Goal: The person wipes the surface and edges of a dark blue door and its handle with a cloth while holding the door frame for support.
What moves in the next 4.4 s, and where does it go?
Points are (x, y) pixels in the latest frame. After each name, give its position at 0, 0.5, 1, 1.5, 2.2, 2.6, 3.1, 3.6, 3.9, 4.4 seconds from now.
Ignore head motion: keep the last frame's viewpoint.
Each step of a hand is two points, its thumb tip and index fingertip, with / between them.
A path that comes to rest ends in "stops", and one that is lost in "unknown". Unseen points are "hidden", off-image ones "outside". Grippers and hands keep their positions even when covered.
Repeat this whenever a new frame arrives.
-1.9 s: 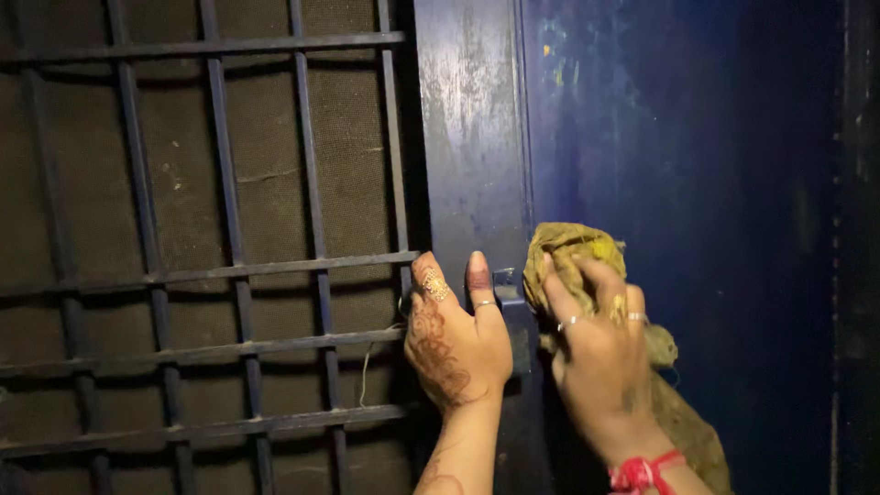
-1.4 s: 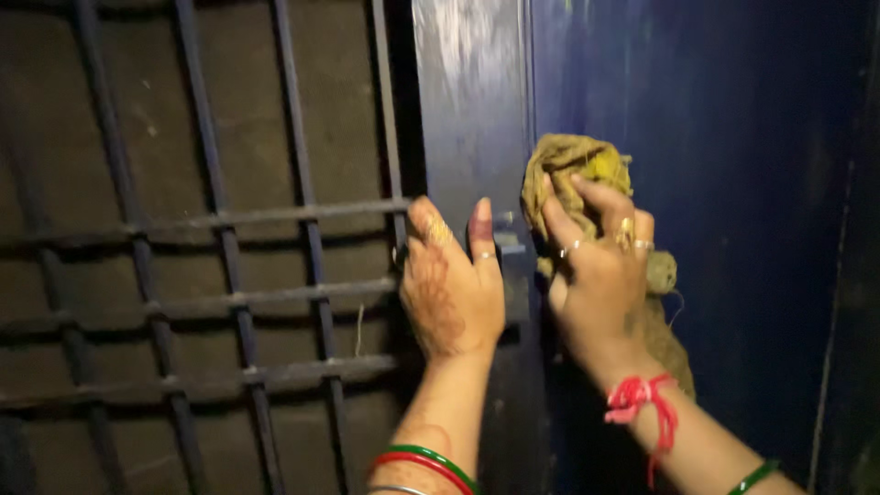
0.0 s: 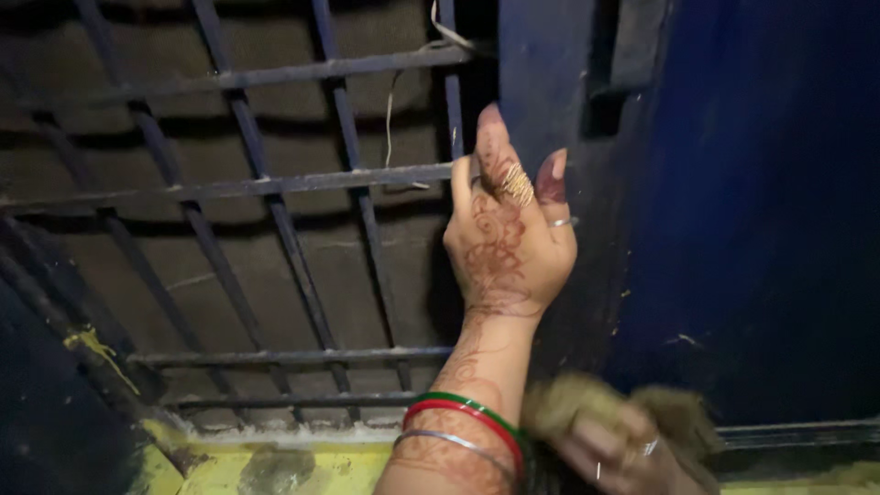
olive-brown cleaning cloth: (612, 415) (627, 420) (621, 385) (613, 421) (612, 430) (627, 333) (601, 389) (601, 368) (590, 389) (633, 399)
right hand: (568, 430)/(548, 424) (601, 437)/(572, 437) (603, 437)/(587, 414) (586, 442)/(564, 422) (580, 462)/(563, 429) (613, 413)/(610, 352) (556, 434)/(557, 405) (566, 382)/(598, 355) (563, 389)/(598, 373) (623, 433)/(637, 391)

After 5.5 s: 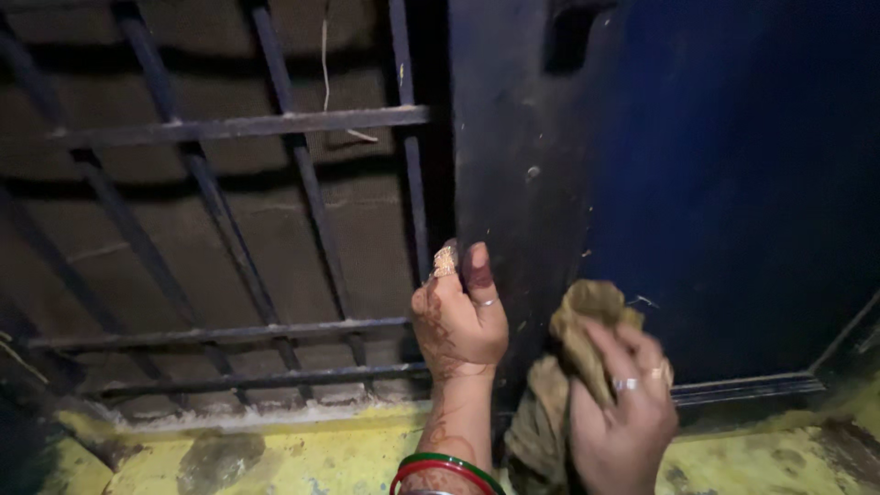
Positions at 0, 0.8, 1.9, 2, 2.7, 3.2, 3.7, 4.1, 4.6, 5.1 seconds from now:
olive-brown cleaning cloth: (577, 357) (572, 378) (564, 393) (556, 435) (619, 468) (614, 484) (605, 485) (583, 487) (591, 488) (654, 483)
left hand: (477, 250)/(462, 241) (484, 249)/(465, 247) (479, 243)/(475, 250) (480, 246)/(469, 241) (472, 245)/(468, 263) (469, 245)/(466, 251) (476, 239)/(468, 236) (470, 243)/(469, 261) (470, 239)/(469, 247) (468, 245)/(463, 252)
right hand: (576, 379)/(586, 338) (585, 402)/(592, 355) (574, 392)/(584, 354) (563, 437)/(569, 396) (636, 461)/(645, 410) (639, 441)/(661, 413) (638, 436)/(661, 429) (611, 448)/(642, 429) (625, 448)/(652, 442) (711, 435)/(730, 437)

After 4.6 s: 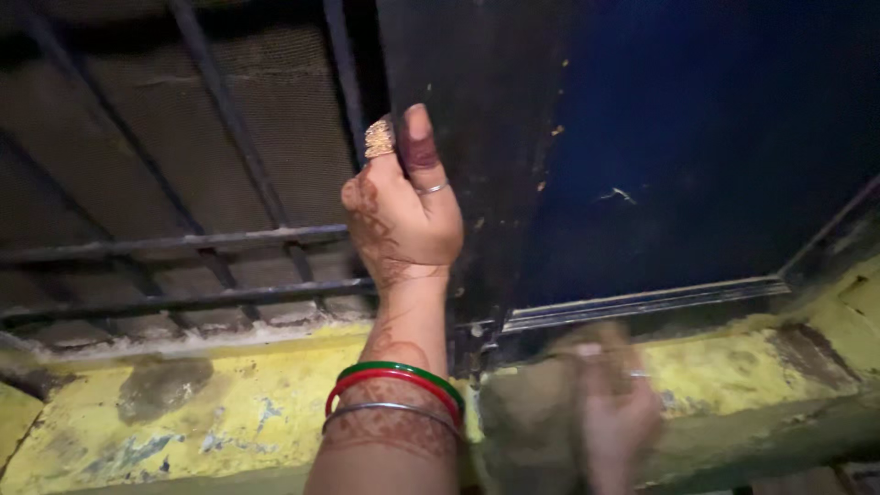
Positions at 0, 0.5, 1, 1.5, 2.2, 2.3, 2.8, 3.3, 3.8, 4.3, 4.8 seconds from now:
olive-brown cleaning cloth: (554, 392) (615, 384) (659, 371) (674, 374) (678, 347) (665, 358) (655, 359) (657, 358) (654, 360) (594, 358) (586, 346)
left hand: (418, 112)/(421, 132) (415, 120)/(414, 138) (412, 117)/(413, 143) (404, 119)/(404, 142) (398, 128)/(407, 170) (396, 127)/(402, 160) (395, 130)/(407, 162) (398, 117)/(401, 160) (397, 122)/(400, 149) (405, 112)/(407, 150) (402, 116)/(404, 142)
right hand: (589, 353)/(616, 347) (674, 337)/(692, 339) (738, 337)/(742, 349) (746, 342)/(762, 350) (737, 341)/(767, 330) (729, 328)/(743, 327) (723, 329)/(739, 325) (721, 322)/(739, 333) (697, 338)/(723, 315) (607, 360)/(611, 314) (604, 366)/(600, 302)

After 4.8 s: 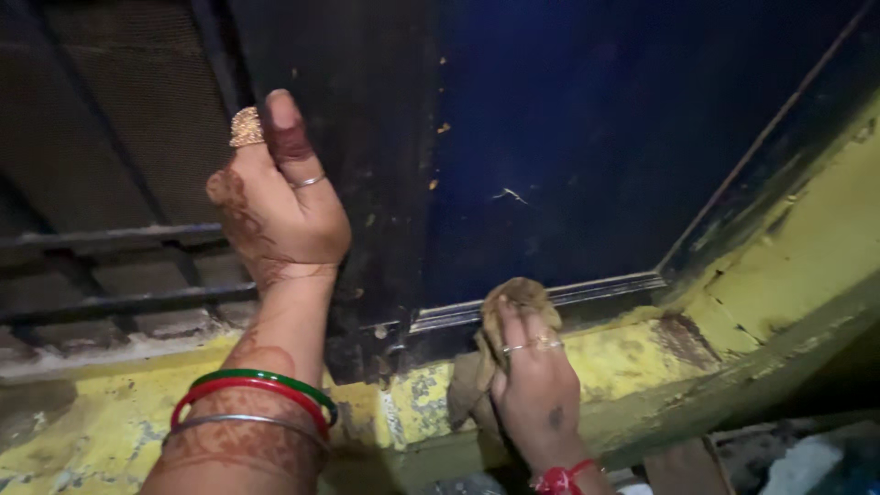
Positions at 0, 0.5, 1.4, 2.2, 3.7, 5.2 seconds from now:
olive-brown cleaning cloth: (495, 346) (454, 328) (472, 335) (482, 353) (481, 343) (481, 346)
left hand: (281, 105)/(294, 136) (290, 100)/(304, 141) (301, 104)/(305, 130) (287, 115)/(302, 130) (275, 118)/(298, 150) (290, 113)/(302, 159)
right hand: (511, 364)/(508, 303) (460, 355)/(449, 304) (476, 363)/(475, 307) (505, 321)/(537, 308) (495, 323)/(532, 304) (497, 322)/(531, 306)

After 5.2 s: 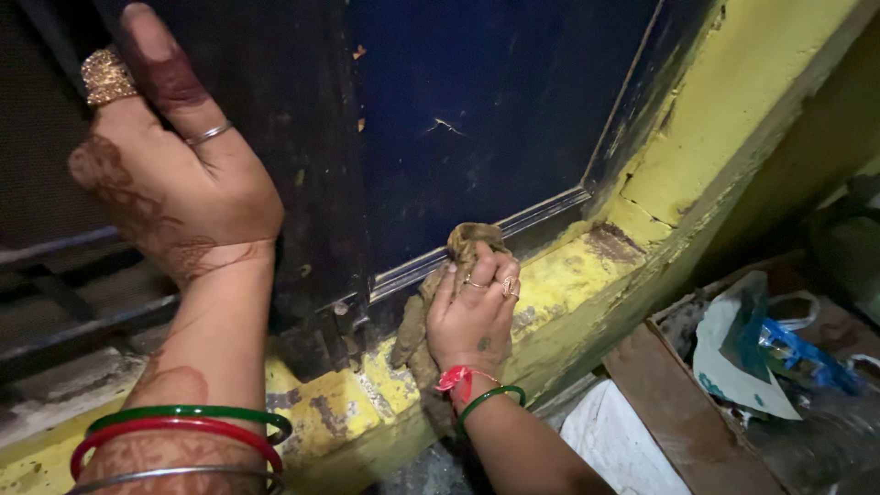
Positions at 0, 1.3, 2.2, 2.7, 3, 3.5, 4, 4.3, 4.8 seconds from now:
olive-brown cleaning cloth: (443, 296) (444, 295) (404, 298) (427, 290) (475, 285) (430, 290) (467, 313) (494, 310) (504, 311)
left hand: (164, 54)/(193, 123) (185, 205)/(203, 233) (196, 202)/(205, 218) (205, 193)/(208, 209) (205, 202)/(199, 216) (216, 195)/(208, 208) (207, 195)/(205, 205) (211, 194)/(206, 205) (209, 197)/(210, 211)
right hand: (452, 267)/(480, 243) (448, 269)/(474, 243) (402, 330)/(390, 297) (449, 313)/(413, 278) (487, 282)/(466, 252) (449, 297)/(419, 269) (469, 308)/(472, 261) (515, 274)/(530, 237) (526, 282)/(541, 245)

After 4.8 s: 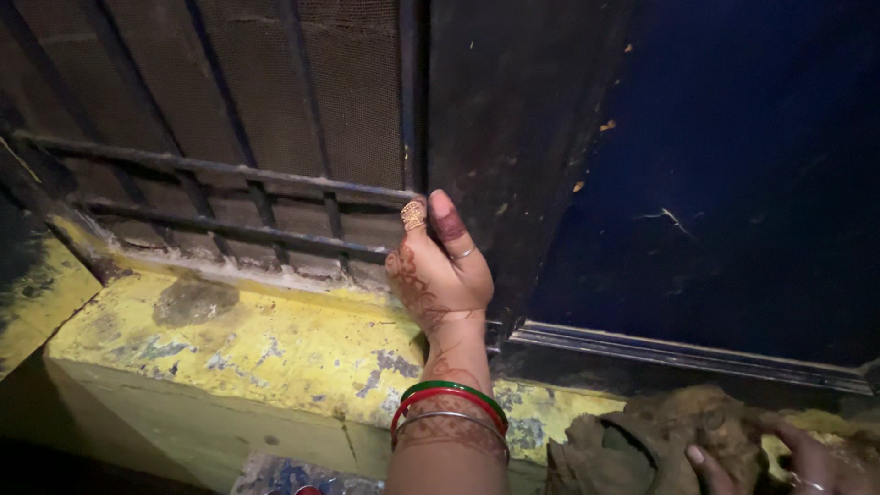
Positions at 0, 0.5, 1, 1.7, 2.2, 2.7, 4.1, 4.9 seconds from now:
olive-brown cleaning cloth: (653, 443) (650, 423) (633, 403) (648, 417) (650, 402) (638, 400) (597, 450) (586, 416)
left hand: (440, 195)/(439, 203) (441, 194)/(436, 198) (444, 190)/(437, 195) (428, 189)/(426, 188) (426, 193)/(430, 211) (429, 193)/(428, 204) (431, 200)/(422, 205) (430, 180)/(428, 186)
right hand: (702, 432)/(749, 405) (743, 379)/(759, 379) (545, 370)/(570, 333) (646, 385)/(636, 338) (591, 378)/(578, 332) (604, 359)/(589, 322) (528, 401)/(518, 365) (508, 393)/(501, 356)

